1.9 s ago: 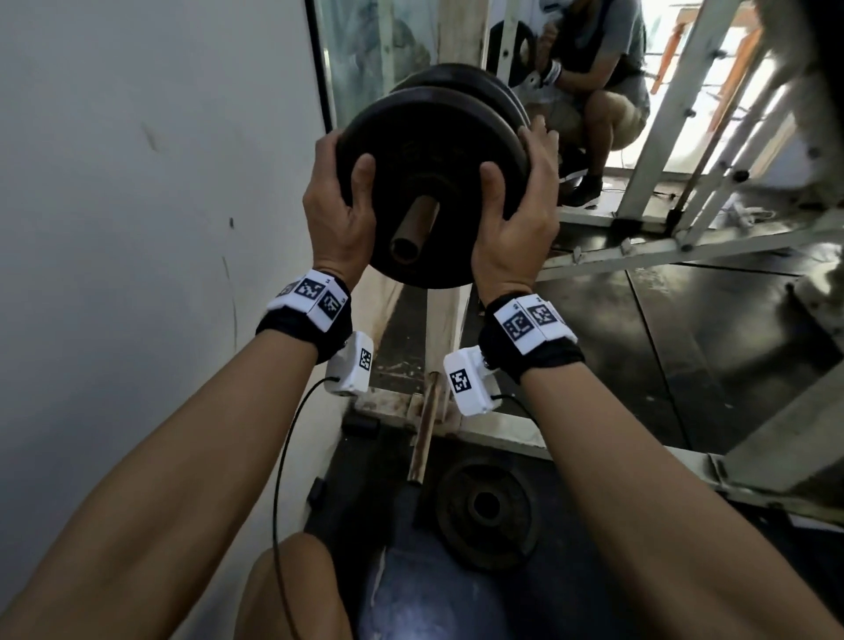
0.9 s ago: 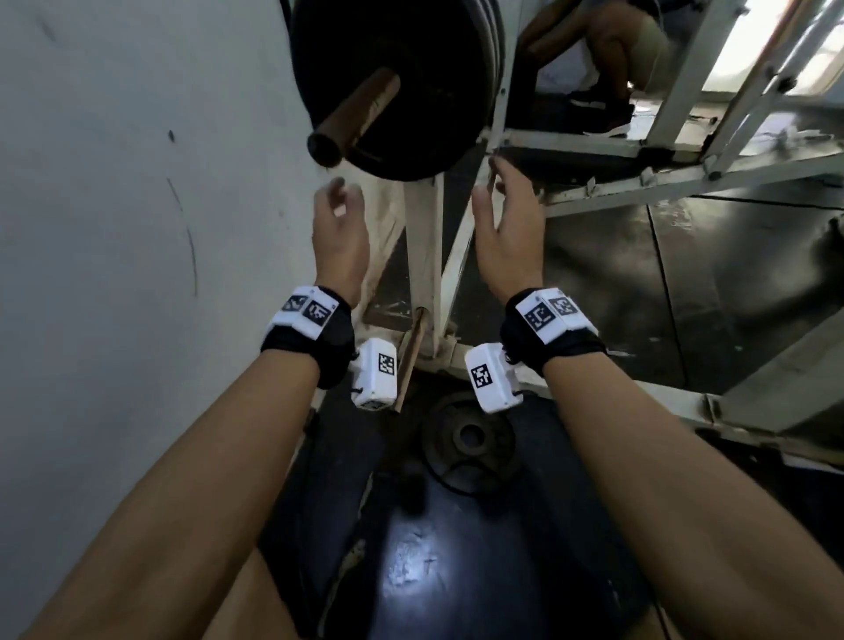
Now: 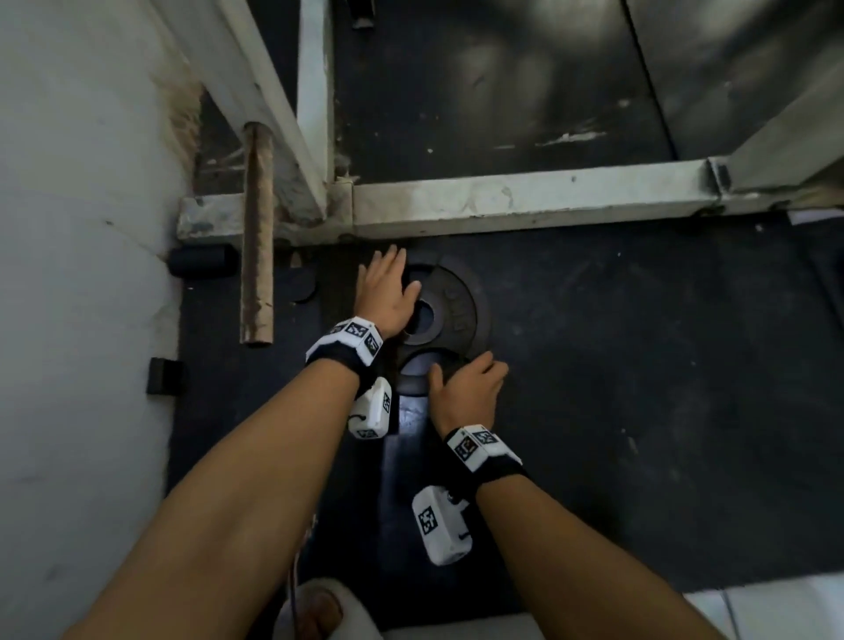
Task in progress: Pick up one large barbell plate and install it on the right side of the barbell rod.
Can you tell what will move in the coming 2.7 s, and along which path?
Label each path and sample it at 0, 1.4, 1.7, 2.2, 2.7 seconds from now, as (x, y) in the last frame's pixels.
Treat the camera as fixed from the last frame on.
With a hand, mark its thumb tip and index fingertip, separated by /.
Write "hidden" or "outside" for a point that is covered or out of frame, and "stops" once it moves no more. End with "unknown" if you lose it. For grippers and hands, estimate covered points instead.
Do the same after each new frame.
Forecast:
black 5 kg grip plate: (429, 323) (447, 368) (417, 327) (252, 341) (256, 233)
left hand: (414, 281)/(399, 248) (364, 338)/(370, 347) (279, 297)/(295, 304) (82, 337)/(115, 350) (134, 235)/(151, 242)
right hand: (436, 366)/(484, 359) (515, 306)/(508, 325) (511, 213)/(495, 252) (308, 236)/(317, 261) (342, 180)/(349, 196)

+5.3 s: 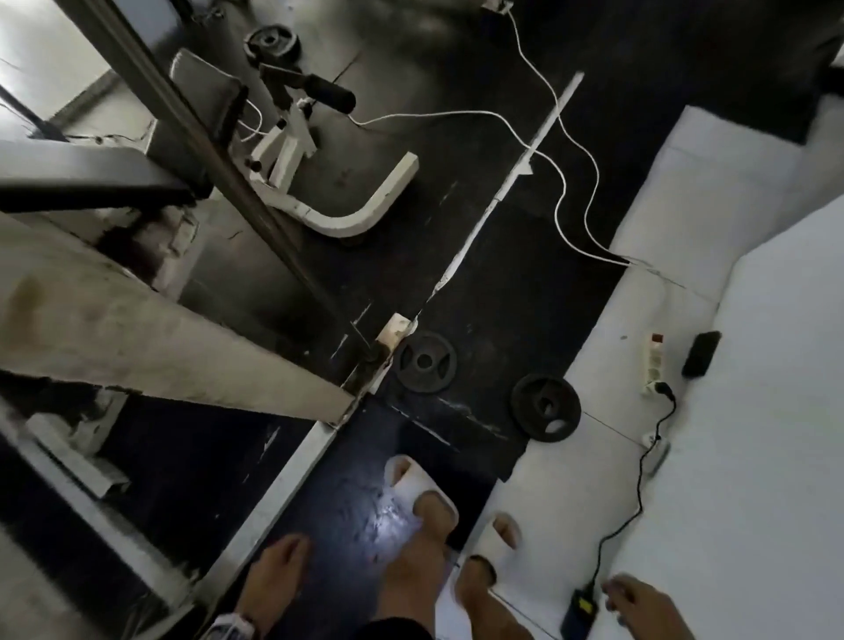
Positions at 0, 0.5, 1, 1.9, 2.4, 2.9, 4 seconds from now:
black 5 kg grip plate: (425, 362) (425, 362) (425, 362) (430, 361) (357, 321) outside outside

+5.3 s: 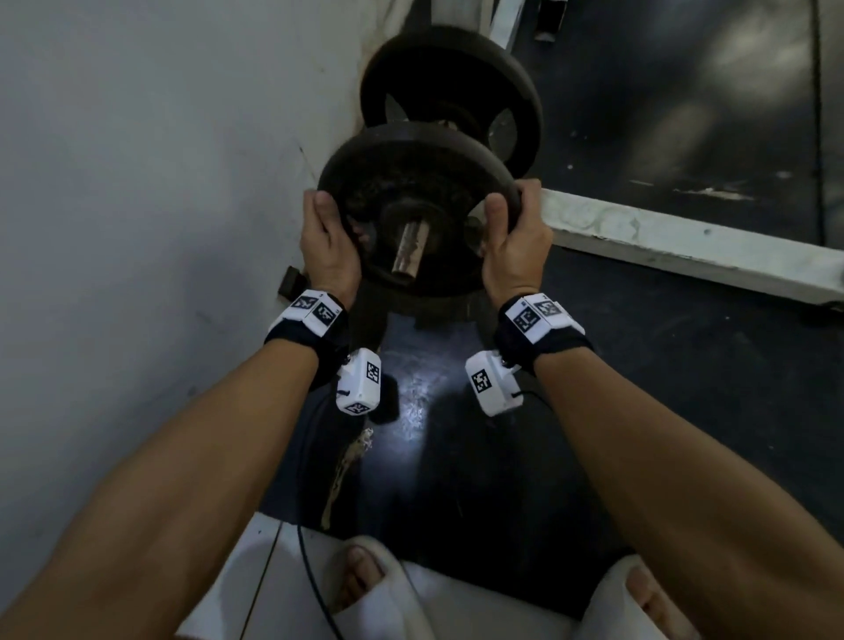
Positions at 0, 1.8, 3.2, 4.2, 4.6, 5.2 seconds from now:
black 5 kg grip plate: (417, 214) (448, 90) stops

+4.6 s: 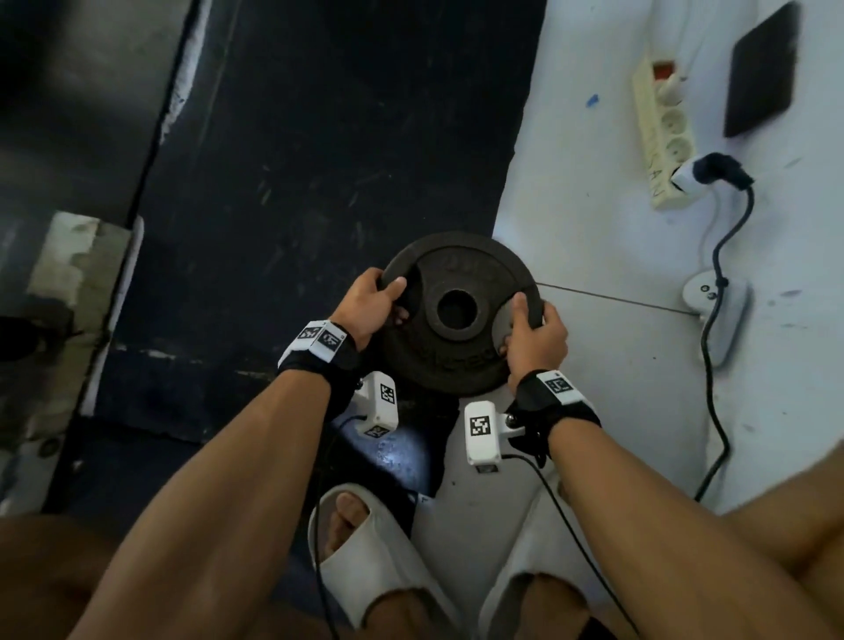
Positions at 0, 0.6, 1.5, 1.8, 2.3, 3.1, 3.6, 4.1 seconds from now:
black 5 kg grip plate: (456, 311) hidden hidden hidden hidden outside outside outside

